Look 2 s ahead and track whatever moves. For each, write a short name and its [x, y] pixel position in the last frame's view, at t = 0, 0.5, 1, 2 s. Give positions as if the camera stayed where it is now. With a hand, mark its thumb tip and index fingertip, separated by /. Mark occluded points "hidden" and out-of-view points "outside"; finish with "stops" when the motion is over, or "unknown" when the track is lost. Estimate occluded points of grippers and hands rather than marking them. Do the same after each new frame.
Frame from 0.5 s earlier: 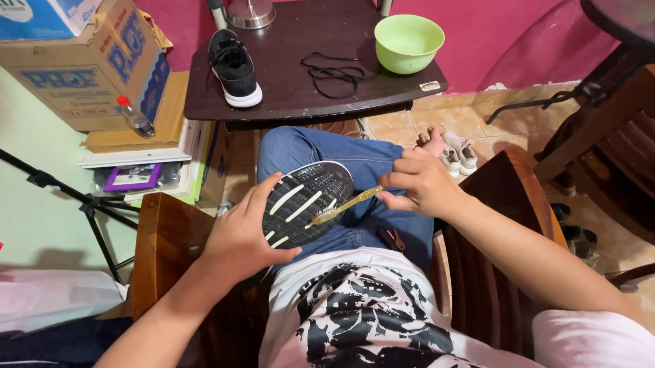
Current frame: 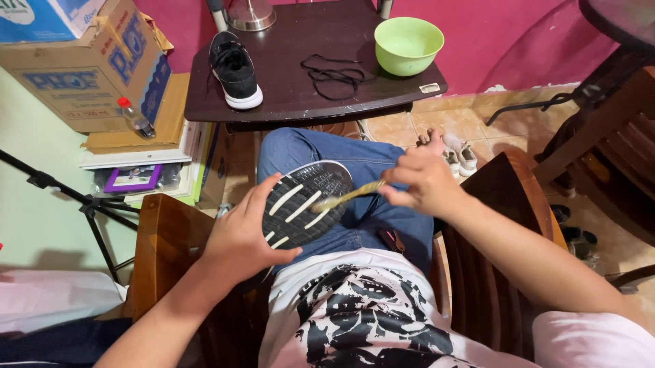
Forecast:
black sneaker with white-striped sole: [300, 206] [289, 198] stops
yellow toothbrush: [353, 194] [368, 180] [373, 169] [359, 186]
left hand: [298, 256]/[278, 174] [293, 245]/[259, 164] [296, 249]/[266, 167] [297, 242]/[262, 164]
right hand: [373, 190]/[381, 185] [393, 175]/[399, 173] [397, 167]/[403, 166] [382, 181]/[388, 179]

